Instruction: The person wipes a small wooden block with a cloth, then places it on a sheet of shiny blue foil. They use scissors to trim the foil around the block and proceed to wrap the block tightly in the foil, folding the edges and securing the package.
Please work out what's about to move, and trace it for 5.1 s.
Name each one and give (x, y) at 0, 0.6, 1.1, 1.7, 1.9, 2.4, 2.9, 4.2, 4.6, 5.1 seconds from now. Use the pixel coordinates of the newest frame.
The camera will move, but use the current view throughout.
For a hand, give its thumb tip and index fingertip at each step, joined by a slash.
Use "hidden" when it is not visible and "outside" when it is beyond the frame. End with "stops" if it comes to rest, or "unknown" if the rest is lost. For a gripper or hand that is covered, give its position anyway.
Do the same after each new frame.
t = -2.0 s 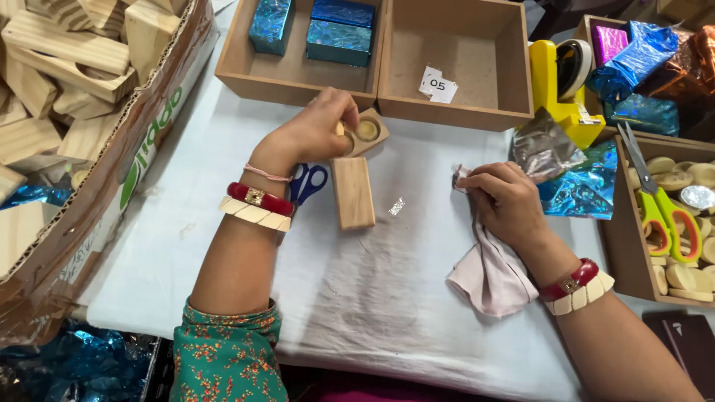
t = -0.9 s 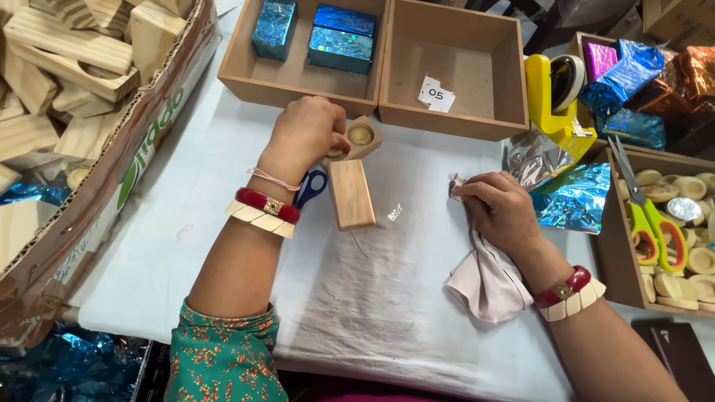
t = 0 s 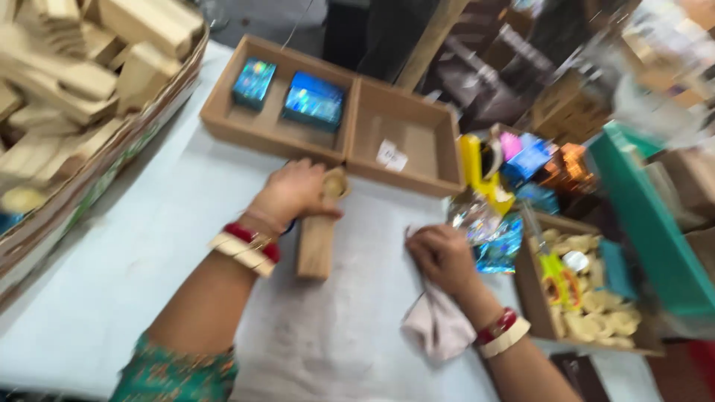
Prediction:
plain wooden block: (316, 246) (376, 263) (379, 237) (368, 225) (375, 228) (379, 233) hidden (368, 240) (361, 238) (352, 235)
wooden block with round holes: (331, 186) (364, 215) (361, 229) (354, 246) (360, 246) (376, 247) hidden hidden hidden hidden
pale pink cloth: (437, 319) (436, 242) (436, 242) (436, 242) (436, 242) (418, 248) (383, 259) (464, 230) (423, 226) (447, 219)
left hand: (338, 217)/(318, 178) (381, 232)/(351, 196) (365, 213)/(373, 202) (366, 248)/(374, 208) (372, 268)/(376, 199) (357, 254)/(362, 196) (352, 251)/(357, 177) (371, 257)/(370, 221) (359, 265)/(361, 196) (360, 255)/(363, 214)
right hand: (413, 247)/(413, 244) (366, 278)/(370, 247) (393, 249)/(383, 227) (389, 243)/(396, 214) (391, 239)/(400, 223) (431, 219)/(432, 203) (359, 252)/(362, 207) (418, 261)/(409, 220) (362, 269)/(358, 233) (394, 244)/(389, 215)

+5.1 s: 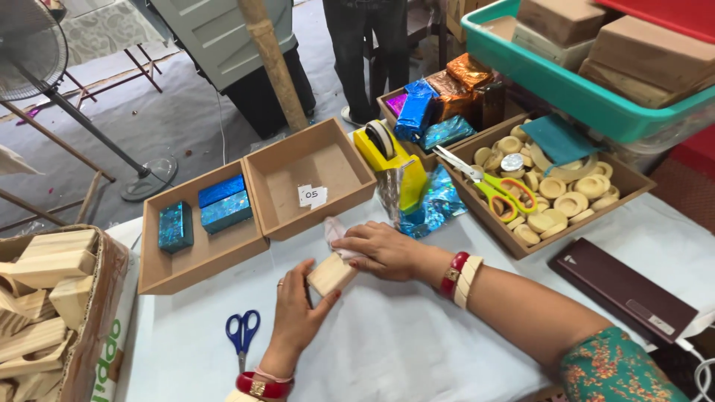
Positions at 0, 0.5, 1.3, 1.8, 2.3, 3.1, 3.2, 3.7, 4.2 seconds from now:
plain wooden block: (331, 274) (328, 275) (329, 243) (330, 256) (325, 263) (323, 271) (325, 268) (337, 266) (339, 262)
wooden block with round holes: hidden hidden hidden hidden hidden (314, 259) (320, 252) (334, 284) (329, 253)
pale pink cloth: (338, 236) (345, 223) (307, 238) (342, 211) (337, 213) (316, 230) (325, 222) (306, 239) (349, 224)
left hand: (337, 292)/(310, 261) (303, 268)/(313, 281) (331, 284)/(296, 262) (334, 283)/(306, 264) (335, 281)/(304, 258) (323, 290)/(304, 262) (329, 291)/(303, 263) (342, 290)/(305, 248) (342, 285)/(307, 255)
right hand: (351, 265)/(333, 244) (337, 268)/(329, 242) (329, 279)/(313, 254) (360, 233)/(341, 216) (354, 254)/(330, 233) (335, 255)/(319, 236) (338, 234)/(332, 221) (356, 274)/(323, 251) (368, 231)/(364, 225)

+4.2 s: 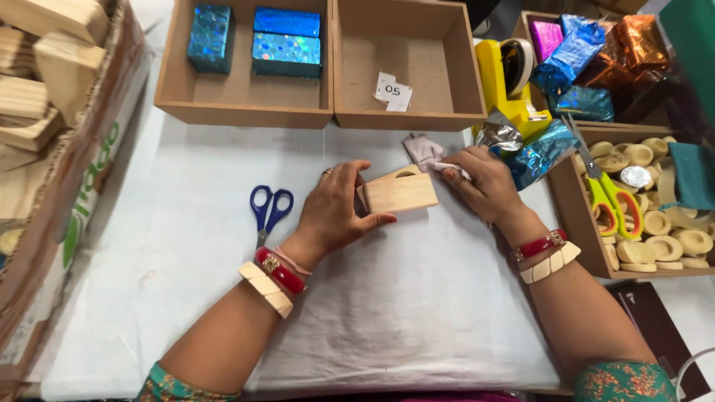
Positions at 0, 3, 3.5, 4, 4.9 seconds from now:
plain wooden block: (400, 193) hidden hidden (323, 353) hidden
wooden block with round holes: (393, 178) hidden hidden (327, 367) hidden
pale pink cloth: (430, 156) hidden hidden hidden (571, 200)
blue and silver foil sheet: hidden outside outside outside (390, 289)
left hand: (394, 221)/(365, 167) outside outside outside/(178, 375) (372, 208)/(366, 198)

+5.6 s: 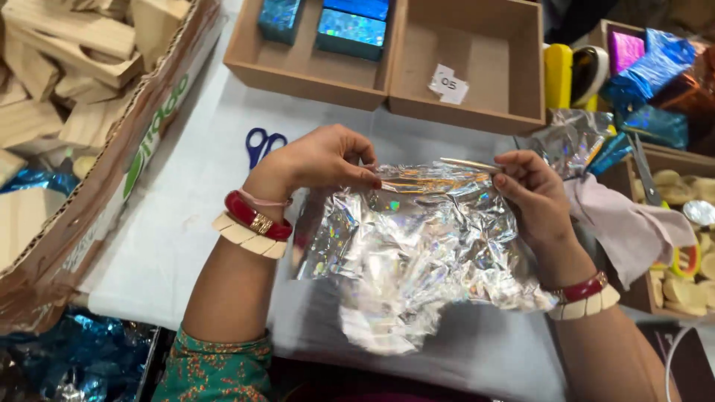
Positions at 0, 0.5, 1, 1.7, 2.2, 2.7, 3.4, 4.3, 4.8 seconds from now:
plain wooden block: hidden hidden hidden (523, 172) (417, 248) (487, 201) stops
wooden block with round holes: hidden hidden hidden (517, 189) (410, 270) (471, 220) stops
blue and silver foil sheet: (416, 246) (402, 231) (403, 258) (384, 273) (410, 289) (411, 300) (476, 273) (449, 283) (434, 295)
blue-handled scissors: (261, 153) (261, 153) (261, 153) (261, 153) (261, 153) (261, 153) (261, 153) (261, 153) (266, 203)
left hand: (379, 187)/(371, 180) (392, 136)/(384, 126) (422, 199)/(422, 179) (413, 205)/(412, 156) (409, 193)/(410, 150) (384, 187)/(380, 151) (388, 182)/(384, 164) (387, 171)/(376, 149) (356, 200)/(373, 142)
right hand: (499, 180)/(499, 161) (485, 182)/(488, 161) (496, 185)/(485, 170) (527, 204)/(549, 145) (429, 279)/(433, 226) (486, 217)/(503, 193) (545, 184)/(551, 180) (352, 229)/(322, 196) (284, 210)/(239, 195)

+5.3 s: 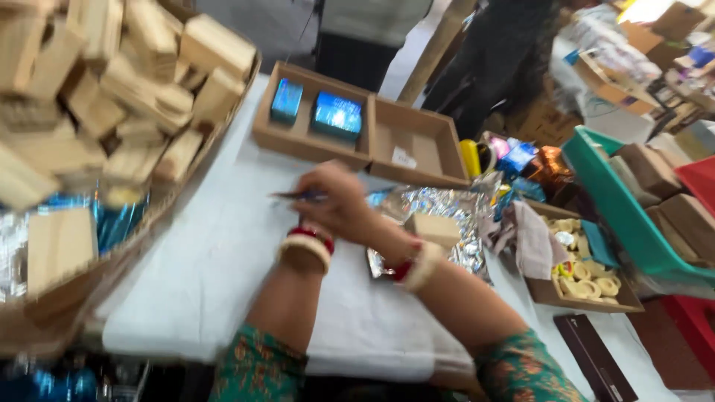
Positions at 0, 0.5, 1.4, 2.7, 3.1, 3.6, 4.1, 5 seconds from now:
blue and silver foil sheet: (430, 232) (430, 232) (440, 203) (447, 195) (453, 197) (475, 201) (491, 215) (477, 218)
blue-handled scissors: (304, 195) (441, 294) (428, 317) (404, 292) (404, 292) (395, 285) (389, 284) (386, 316)
left hand: (356, 196)/(353, 184) (343, 167)/(344, 160) (380, 248)/(374, 247) (389, 245)/(381, 248) (388, 249)/(382, 251) (391, 256)/(388, 255) (389, 267)/(388, 265) (395, 247)/(395, 213)
right hand: (300, 213)/(304, 197) (431, 296)/(443, 288) (439, 341)/(428, 317) (416, 301)/(395, 304) (413, 303)/(396, 305) (403, 294)/(385, 297) (394, 293)/(379, 298) (399, 332)/(372, 324)

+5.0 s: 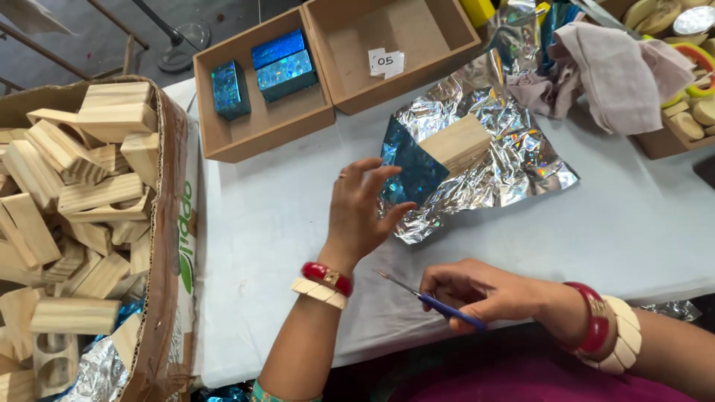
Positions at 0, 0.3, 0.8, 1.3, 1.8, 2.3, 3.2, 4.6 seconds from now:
blue and silver foil sheet: (469, 154) (467, 147) (449, 150) (444, 146) (452, 142) (453, 142) (449, 144) (449, 153)
blue-handled scissors: (432, 303) (437, 282) (442, 256) (429, 253) (423, 243) (424, 236) (422, 235) (417, 238)
left hand: (415, 206)/(391, 168) (406, 189)/(394, 153) (336, 154)/(320, 155) (348, 155)/(343, 141) (375, 164)/(330, 134) (372, 166)/(330, 136) (389, 183)/(367, 155) (385, 194)/(360, 161)
right hand: (450, 322)/(429, 306) (466, 306)/(431, 284) (453, 263)/(440, 269) (440, 253)/(428, 269) (431, 244)/(422, 254) (431, 238)/(426, 247) (435, 231)/(423, 251) (425, 245)/(423, 251)

